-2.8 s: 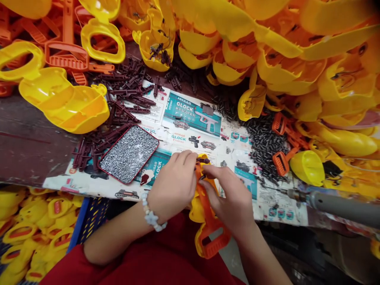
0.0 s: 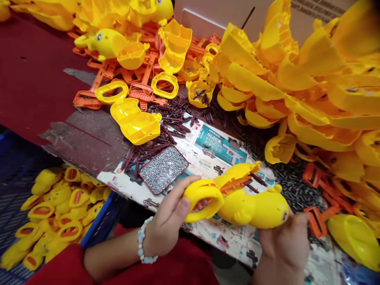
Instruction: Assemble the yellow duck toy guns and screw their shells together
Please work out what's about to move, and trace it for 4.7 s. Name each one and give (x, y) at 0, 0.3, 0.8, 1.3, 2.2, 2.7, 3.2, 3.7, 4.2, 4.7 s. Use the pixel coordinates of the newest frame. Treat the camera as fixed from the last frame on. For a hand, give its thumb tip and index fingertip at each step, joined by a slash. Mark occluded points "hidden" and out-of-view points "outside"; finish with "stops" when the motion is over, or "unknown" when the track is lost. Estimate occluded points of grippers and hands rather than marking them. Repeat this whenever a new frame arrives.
yellow duck shell half with orange trigger: (224, 184) (228, 187) (223, 175) (226, 182) (232, 185) (256, 186) (217, 137) (197, 174) (193, 183) (205, 180)
yellow duck shell half with eye: (243, 211) (227, 218) (240, 234) (245, 208) (242, 200) (274, 215) (261, 175) (218, 218) (225, 209) (222, 209)
left hand: (187, 198)/(198, 180) (199, 215)/(212, 207) (193, 200)/(205, 193) (198, 215)/(211, 205) (208, 226)/(201, 213) (216, 231)/(213, 207) (207, 212)/(209, 204) (175, 189)/(196, 163) (209, 212)/(205, 172) (203, 186)/(208, 178)
right hand: (309, 213)/(268, 192) (265, 199)/(276, 192) (255, 208)/(276, 199) (266, 193)/(282, 191) (267, 189)/(283, 184) (241, 220)/(214, 198) unknown

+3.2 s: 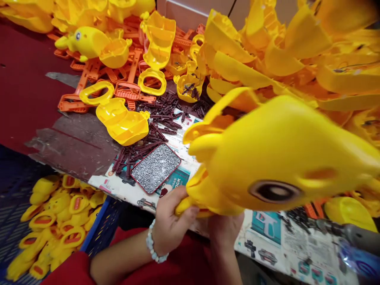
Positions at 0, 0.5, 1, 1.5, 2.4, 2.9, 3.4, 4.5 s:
yellow duck shell half with orange trigger: (205, 131) (187, 170) (182, 179) (195, 175) (195, 179) (194, 180) (193, 182) (219, 199)
yellow duck shell half with eye: (249, 166) (209, 213) (215, 204) (213, 204) (211, 201) (208, 204) (208, 205) (219, 220)
left hand: (198, 208)/(201, 199) (157, 188)/(184, 160) (198, 208)/(195, 168) (193, 182)/(199, 174) (183, 204)/(200, 185) (184, 205)/(194, 186) (177, 220)/(194, 176) (203, 245)/(207, 186)

